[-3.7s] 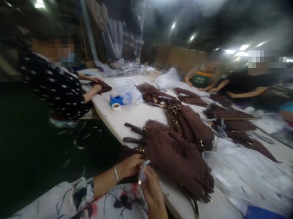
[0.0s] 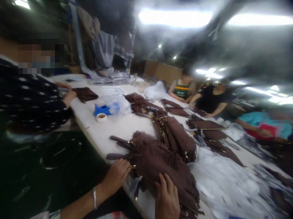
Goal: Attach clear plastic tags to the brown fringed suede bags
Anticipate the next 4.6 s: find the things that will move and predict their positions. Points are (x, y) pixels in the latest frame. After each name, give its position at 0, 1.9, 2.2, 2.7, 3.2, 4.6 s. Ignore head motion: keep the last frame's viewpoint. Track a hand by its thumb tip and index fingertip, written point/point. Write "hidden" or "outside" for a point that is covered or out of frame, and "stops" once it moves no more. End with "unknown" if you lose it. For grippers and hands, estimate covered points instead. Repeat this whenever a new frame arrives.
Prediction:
left hand: (130, 169)/(131, 171) (142, 170)/(136, 173) (142, 169)/(135, 173) (141, 167)/(135, 172) (144, 170)/(136, 175) (141, 169)/(136, 174)
right hand: (157, 185)/(161, 175) (165, 200)/(163, 190) unknown

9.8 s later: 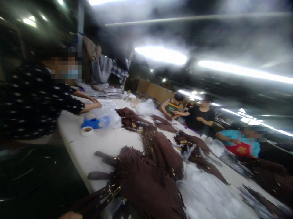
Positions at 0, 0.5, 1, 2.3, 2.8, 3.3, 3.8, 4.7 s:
clear plastic sleeve: hidden hidden outside (66, 217) outside outside outside outside
brown wrist strap with gold clasp: (94, 204) (94, 204) (94, 204) hidden (77, 203) (76, 204) (76, 206) (85, 209)

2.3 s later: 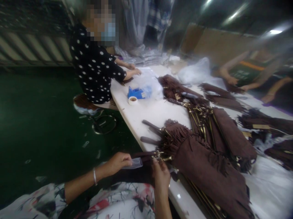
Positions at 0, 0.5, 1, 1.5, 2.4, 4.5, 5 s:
clear plastic sleeve: (132, 163) (122, 166) (122, 166) (122, 168) (128, 181) hidden hidden
brown wrist strap with gold clasp: hidden (141, 164) (140, 165) (141, 166) (148, 171) hidden hidden
left hand: (132, 164)/(131, 166) (124, 165)/(122, 167) (125, 166)/(125, 167) (129, 167)/(129, 168) (144, 174)/(144, 175) (175, 159)/(173, 164) unknown

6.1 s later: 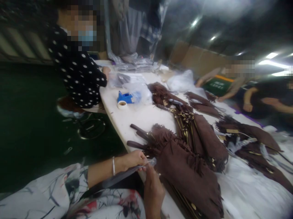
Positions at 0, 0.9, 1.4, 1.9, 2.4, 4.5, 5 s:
clear plastic sleeve: (125, 175) (137, 176) (115, 188) (133, 176) stops
brown wrist strap with gold clasp: (130, 172) (125, 178) (121, 183) (136, 175) stops
left hand: (150, 164)/(146, 167) (147, 166)/(145, 169) (147, 168)/(144, 167) (149, 170)/(146, 171) (146, 169)/(145, 169) (145, 173)/(144, 169) (143, 168)/(143, 169)

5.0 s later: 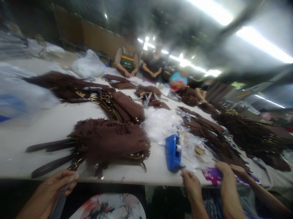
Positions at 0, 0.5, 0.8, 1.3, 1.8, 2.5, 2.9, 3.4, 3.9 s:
clear plastic sleeve: (60, 201) outside outside outside outside outside outside (70, 178) (63, 192)
brown wrist strap with gold clasp: (62, 196) outside outside outside outside (49, 217) outside (70, 178) (65, 189)
left hand: (72, 178)/(73, 178) (68, 180)/(66, 179) (65, 181)/(66, 177) (65, 182)/(66, 178) (63, 184)/(66, 178) (68, 178)/(68, 182) (68, 178)/(69, 183) (66, 179)/(70, 184) (69, 185)/(76, 183)
right hand: (181, 171)/(181, 176) (99, 181)/(100, 177) (74, 182)/(69, 181) (74, 178)/(69, 178) (75, 180)/(66, 181) (72, 178)/(78, 171) (75, 179)/(84, 180) unknown

